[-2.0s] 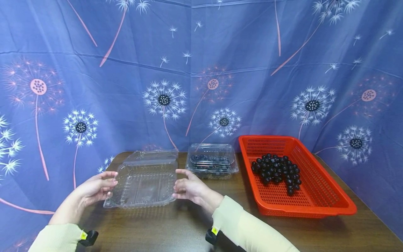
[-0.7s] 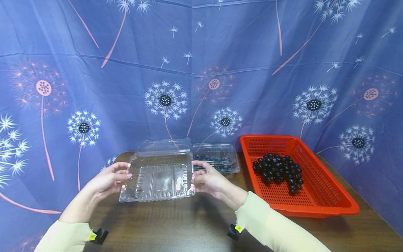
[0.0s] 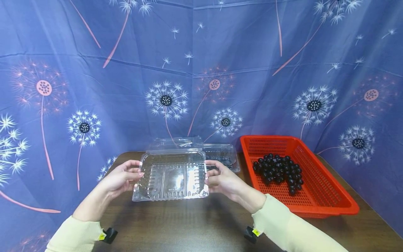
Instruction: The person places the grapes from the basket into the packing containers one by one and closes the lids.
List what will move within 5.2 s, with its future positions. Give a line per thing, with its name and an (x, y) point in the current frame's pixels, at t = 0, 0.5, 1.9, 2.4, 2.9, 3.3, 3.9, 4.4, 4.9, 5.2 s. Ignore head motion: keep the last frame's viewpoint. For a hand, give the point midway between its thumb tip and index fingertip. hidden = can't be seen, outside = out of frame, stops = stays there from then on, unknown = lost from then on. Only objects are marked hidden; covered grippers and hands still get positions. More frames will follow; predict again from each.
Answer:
clear plastic clamshell container with open lid: (173, 171) (181, 169) (203, 176) (205, 177) (205, 179) (204, 180) (204, 181) (205, 181) (208, 183) (210, 183)
left hand: (145, 171) (152, 170) (175, 175) (177, 179) (177, 182) (176, 185) (178, 188) (179, 191) (181, 193) (183, 195)
right hand: (208, 173) (218, 172) (239, 183) (241, 187) (241, 191) (239, 195) (240, 199) (240, 203) (242, 205) (243, 207)

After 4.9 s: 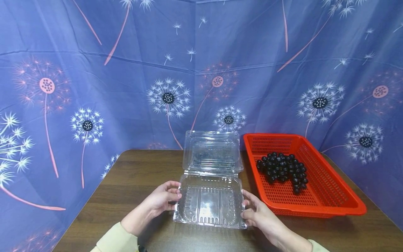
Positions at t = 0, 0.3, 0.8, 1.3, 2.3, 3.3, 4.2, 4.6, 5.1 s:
left hand: (184, 193) (185, 194) (188, 197) (188, 199) stops
right hand: (246, 205) (247, 207) (250, 207) (252, 209) (255, 212) (264, 231) (274, 204) (276, 184) (277, 162)

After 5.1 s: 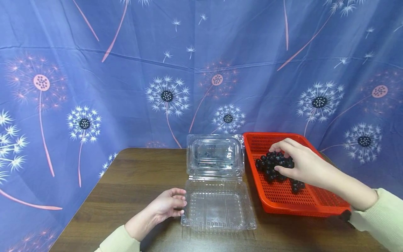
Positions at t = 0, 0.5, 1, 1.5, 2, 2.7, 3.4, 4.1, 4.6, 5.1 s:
right hand: (278, 162) (276, 155) (278, 154) (280, 157) (283, 164) (280, 167) (278, 168) (280, 168) (282, 167) (287, 163)

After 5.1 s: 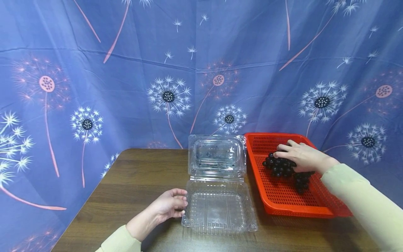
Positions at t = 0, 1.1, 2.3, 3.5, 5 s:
bunch of black grapes: (288, 167) (291, 153) (288, 143) (274, 142) (252, 156)
right hand: (289, 164) (294, 149) (292, 138) (279, 136) (264, 152)

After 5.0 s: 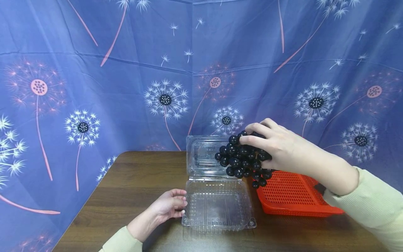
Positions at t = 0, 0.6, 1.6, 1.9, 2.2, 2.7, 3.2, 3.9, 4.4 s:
bunch of black grapes: (244, 158) (232, 177) (225, 205) (224, 209) (223, 210) (221, 209) (219, 208) (217, 205) (215, 204)
right hand: (255, 154) (242, 173) (234, 204) (231, 208) (229, 209) (224, 207) (216, 202) (211, 200) (209, 202)

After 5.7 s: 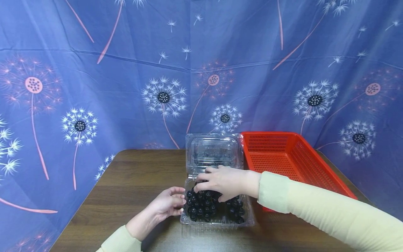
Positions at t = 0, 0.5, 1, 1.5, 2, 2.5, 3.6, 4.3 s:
left hand: (189, 198) (189, 199) (188, 199) (188, 205) (187, 208) stops
right hand: (211, 199) (217, 180) (219, 159) (223, 147) (225, 141) stops

